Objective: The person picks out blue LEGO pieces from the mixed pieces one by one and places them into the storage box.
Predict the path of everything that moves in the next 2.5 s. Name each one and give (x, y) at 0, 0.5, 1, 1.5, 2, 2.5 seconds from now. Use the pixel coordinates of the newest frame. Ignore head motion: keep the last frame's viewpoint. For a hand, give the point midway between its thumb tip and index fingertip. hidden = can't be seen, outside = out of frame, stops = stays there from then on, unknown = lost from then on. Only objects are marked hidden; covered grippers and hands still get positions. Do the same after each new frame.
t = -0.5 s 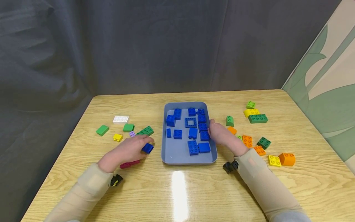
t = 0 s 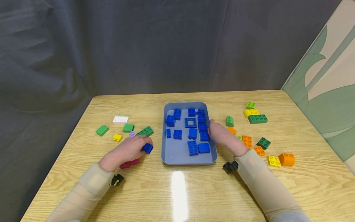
small blue LEGO brick: (147, 148) (149, 142) (156, 136) (167, 137) (171, 145) hidden
left hand: (152, 150) (155, 142) (162, 137) (173, 138) (178, 146) unknown

